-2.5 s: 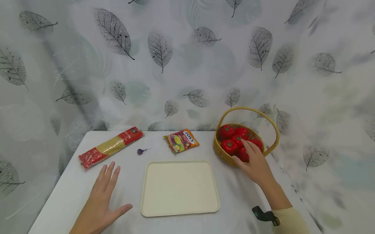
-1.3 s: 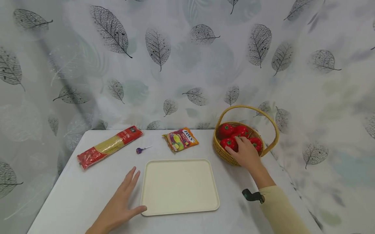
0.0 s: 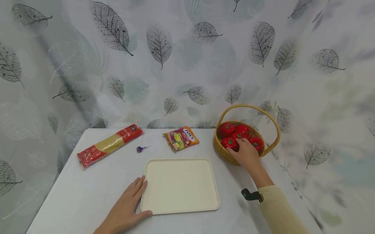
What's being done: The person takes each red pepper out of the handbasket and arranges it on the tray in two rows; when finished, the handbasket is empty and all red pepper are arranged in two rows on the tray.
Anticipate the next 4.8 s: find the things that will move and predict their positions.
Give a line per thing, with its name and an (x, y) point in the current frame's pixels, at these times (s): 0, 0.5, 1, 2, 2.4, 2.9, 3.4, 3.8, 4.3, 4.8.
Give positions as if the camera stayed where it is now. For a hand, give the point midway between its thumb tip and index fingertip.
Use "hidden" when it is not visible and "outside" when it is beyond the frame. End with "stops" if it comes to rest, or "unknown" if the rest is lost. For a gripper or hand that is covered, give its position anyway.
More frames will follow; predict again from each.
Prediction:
red bell pepper: (230, 144) (231, 143) (233, 141) (232, 138) (230, 138) (226, 138) (220, 140) (214, 140) (206, 143) (197, 144)
right hand: (234, 145) (234, 144) (237, 140) (236, 137) (235, 137) (230, 137) (225, 139) (219, 139) (211, 142) (201, 143)

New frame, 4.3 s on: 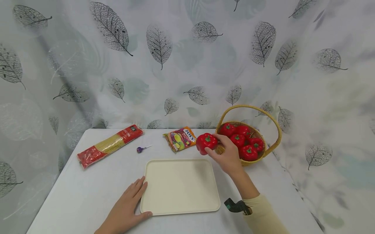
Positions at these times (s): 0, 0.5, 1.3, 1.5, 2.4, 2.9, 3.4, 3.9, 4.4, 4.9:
red bell pepper: (206, 144) (197, 145) (182, 149) (177, 151) (163, 159) (159, 161) stops
right hand: (211, 142) (201, 144) (186, 147) (179, 149) (165, 156) (161, 159) stops

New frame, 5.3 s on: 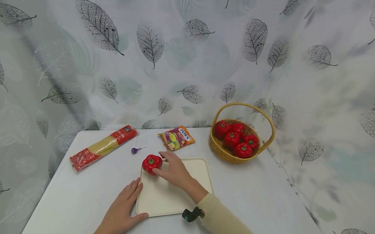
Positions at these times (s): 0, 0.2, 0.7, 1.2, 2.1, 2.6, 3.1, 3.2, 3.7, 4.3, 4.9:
right hand: (157, 161) (159, 160) (164, 157) (170, 155) (184, 150) (192, 147) (199, 144) (201, 144) (207, 140) (216, 137) (225, 135)

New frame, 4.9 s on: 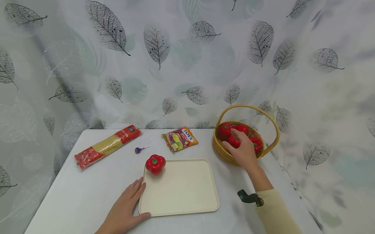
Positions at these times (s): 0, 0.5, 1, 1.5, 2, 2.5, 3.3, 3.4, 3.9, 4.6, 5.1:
right hand: (229, 136) (234, 136) (237, 135) (238, 135) (238, 136) (238, 137) (239, 139) (239, 139) (240, 136) (241, 134) (239, 132)

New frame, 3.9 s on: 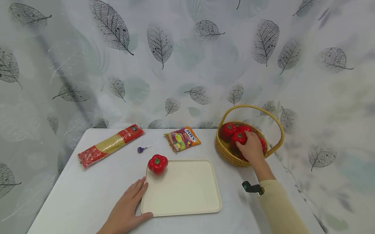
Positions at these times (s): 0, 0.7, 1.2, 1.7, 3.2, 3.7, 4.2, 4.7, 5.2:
red bell pepper: (239, 138) (240, 136) (239, 135) (235, 136) (222, 141) (218, 141) (210, 144) (204, 146) (199, 149)
right hand: (243, 137) (244, 135) (243, 133) (239, 133) (225, 139) (221, 140) (213, 143) (206, 144) (201, 147)

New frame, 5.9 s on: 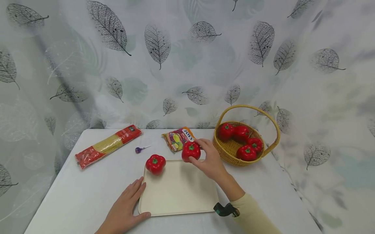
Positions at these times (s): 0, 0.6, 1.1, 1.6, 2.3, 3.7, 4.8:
red bell pepper: (191, 152) (185, 156) (181, 159) (179, 162) stops
right hand: (193, 150) (186, 153) (182, 156) (181, 159) (181, 161) (181, 161) (201, 153)

